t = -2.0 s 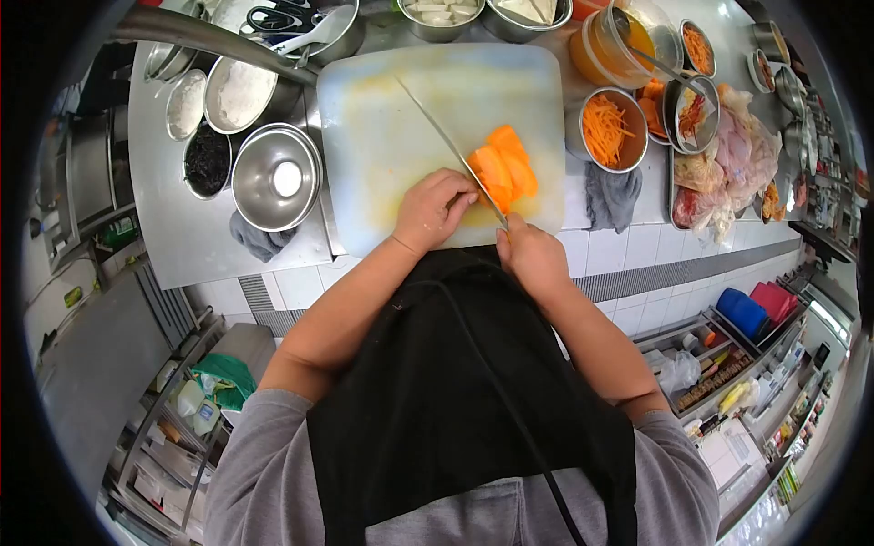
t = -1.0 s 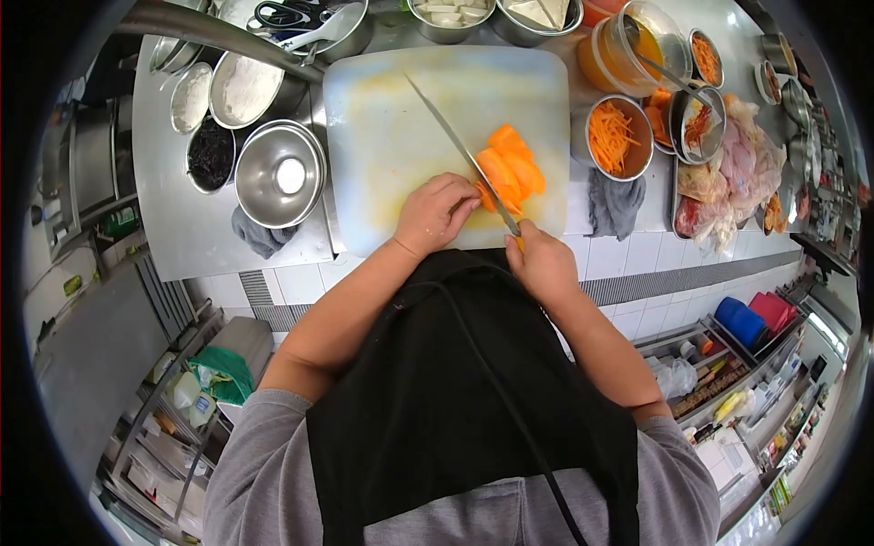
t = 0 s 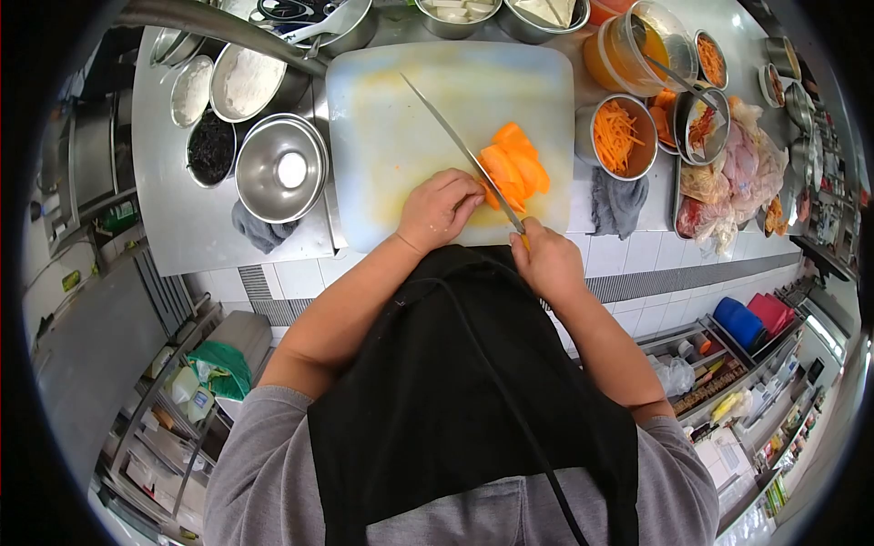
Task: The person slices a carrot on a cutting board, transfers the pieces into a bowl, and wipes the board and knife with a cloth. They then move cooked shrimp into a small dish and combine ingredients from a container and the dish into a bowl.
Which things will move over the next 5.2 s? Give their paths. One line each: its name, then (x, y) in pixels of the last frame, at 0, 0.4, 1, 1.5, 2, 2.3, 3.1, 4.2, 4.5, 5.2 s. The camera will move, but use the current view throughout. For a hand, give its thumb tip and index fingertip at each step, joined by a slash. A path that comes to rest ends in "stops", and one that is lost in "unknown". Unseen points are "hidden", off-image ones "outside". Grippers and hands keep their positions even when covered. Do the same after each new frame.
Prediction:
long knife with yellow handle: (471, 158) (470, 166) (464, 165) (463, 162) (465, 183) (465, 189) (490, 175) (564, 141) stops
small carrot end piece: (487, 194) (488, 196) (487, 199) (494, 208) (496, 225) (342, 269) hidden hidden hidden hidden
right hand: (514, 235)/(528, 234) (515, 229)/(530, 226) (510, 222)/(519, 220) (499, 216)/(513, 211) (502, 222)/(504, 198) (505, 220)/(505, 193) (525, 239)/(534, 220) (539, 174)/(542, 150) (531, 175)/(530, 152) (531, 167)/(507, 128)

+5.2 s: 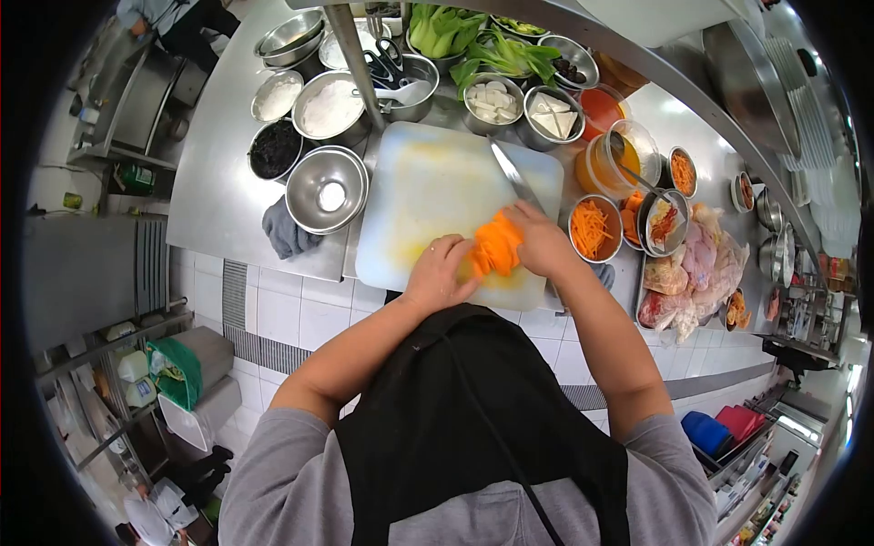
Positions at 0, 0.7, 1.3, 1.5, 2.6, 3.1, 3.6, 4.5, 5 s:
pile of carrot slices: (496, 244) (501, 255) (495, 259) (497, 259) (486, 254) (471, 251) (468, 250) (462, 250) (480, 254)
left hand: (475, 271)/(471, 240) (494, 275)/(501, 235) (495, 280)/(506, 245) (499, 277)/(512, 248) (482, 273)/(493, 235) (456, 278)/(480, 236) (451, 268)/(475, 228) (449, 252)/(452, 216) (470, 272)/(487, 232)
right hand: (520, 241)/(507, 208) (518, 261)/(522, 236) (511, 273)/(517, 253) (510, 268)/(516, 253) (500, 273)/(510, 245) (473, 277)/(488, 233) (466, 274)/(487, 230) (457, 262)/(467, 224) (507, 276)/(516, 259)

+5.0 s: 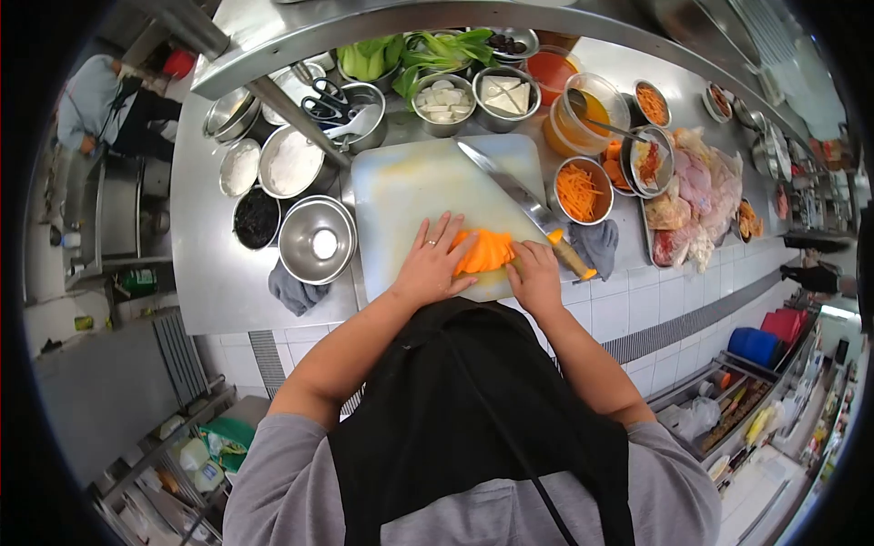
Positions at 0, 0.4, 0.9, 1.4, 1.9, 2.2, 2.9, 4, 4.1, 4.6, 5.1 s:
long knife with yellow handle: (530, 206) (530, 206) (530, 206) (528, 209) (515, 243) (513, 238) (508, 231) (507, 235) (505, 231) (506, 236) (499, 227)
pile of carrot slices: (481, 251) (475, 252) (471, 248) (468, 250) (450, 251) stops
left hand: (476, 273)/(478, 229) (483, 272)/(496, 238) (479, 269)/(490, 236) (483, 270)/(500, 241) (503, 253)/(508, 243) (503, 254)/(508, 243) (503, 254)/(507, 244) (491, 254)/(494, 246) stops
right hand: (512, 265)/(515, 246) (502, 268)/(508, 249) (502, 265)/(507, 244) (556, 264)/(560, 238) (524, 290)/(534, 291) (520, 283)/(531, 284) (513, 279)/(524, 279) (511, 281)/(522, 283) (511, 280)/(522, 282) (509, 282)/(521, 283) (504, 277)/(516, 277)

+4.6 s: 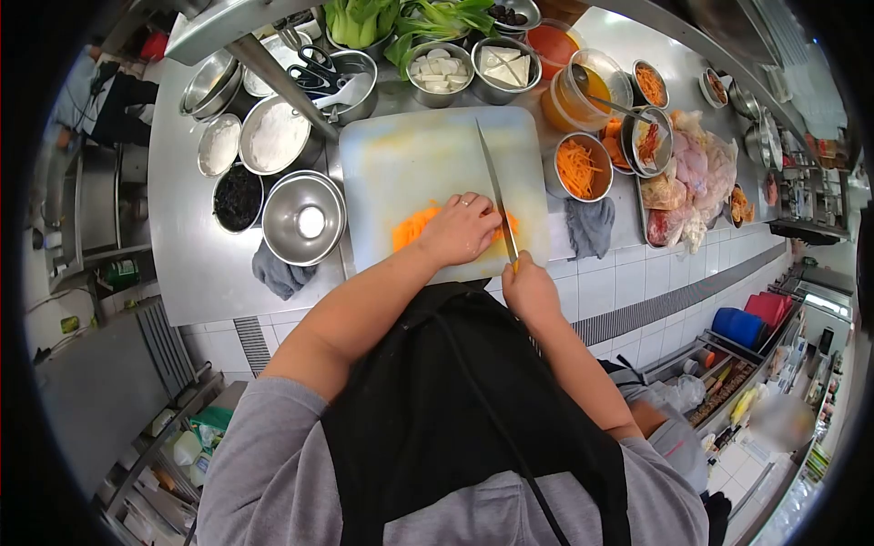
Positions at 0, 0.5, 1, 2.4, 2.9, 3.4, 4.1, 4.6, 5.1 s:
long knife with yellow handle: (503, 212) (495, 202) (494, 208) (490, 204) (485, 201) (486, 211) (483, 211) (479, 200) (479, 209)
left hand: (490, 229)/(492, 222) (490, 230)/(495, 219) (490, 229)/(491, 216) (484, 233)/(482, 211) (483, 231)/(481, 209) (468, 230)/(471, 217) stops
right hand: (506, 259)/(518, 260) (502, 254)/(513, 254) (496, 258)/(508, 259) (494, 255)/(506, 256) (488, 256)/(501, 256) (492, 265)/(506, 267) (491, 265)/(505, 267) (487, 254)/(500, 258) (486, 259)/(498, 263)

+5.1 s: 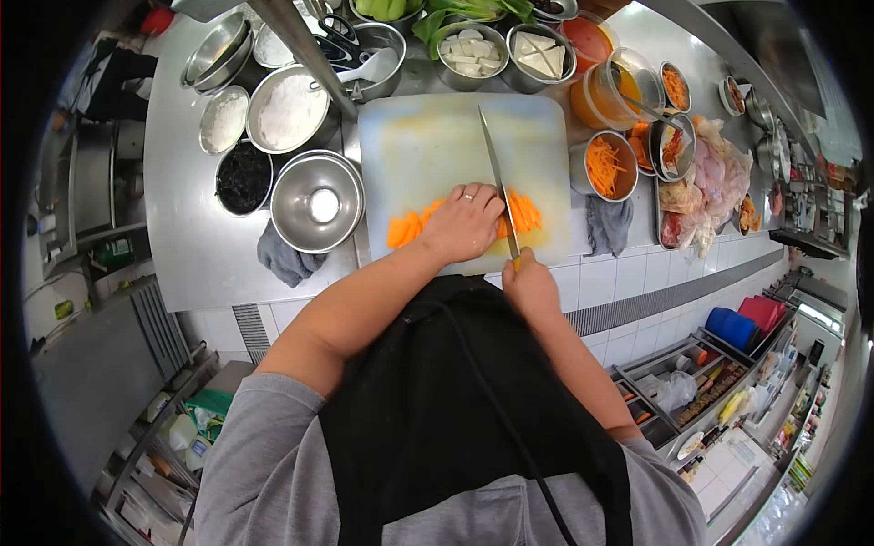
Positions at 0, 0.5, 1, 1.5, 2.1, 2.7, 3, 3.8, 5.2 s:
long knife with yellow handle: (504, 201) (501, 189) (501, 195) (497, 203) (493, 200) (492, 206) (490, 197) (490, 194) (490, 214)
left hand: (494, 219)/(495, 203) (492, 220)/(494, 201) (487, 224)/(491, 206) (482, 222)/(486, 204) (483, 221)/(481, 204) (476, 227)/(479, 205) (477, 224)/(479, 206) (475, 224)/(482, 204) (457, 232)/(467, 215)
right hand: (508, 253)/(519, 257) (506, 250)/(518, 250) (505, 254)/(517, 254) (503, 258)/(516, 259) (495, 257)/(509, 259) (496, 262)/(509, 264) (493, 251)/(506, 252) (494, 250)/(507, 248) (492, 265)/(506, 266)

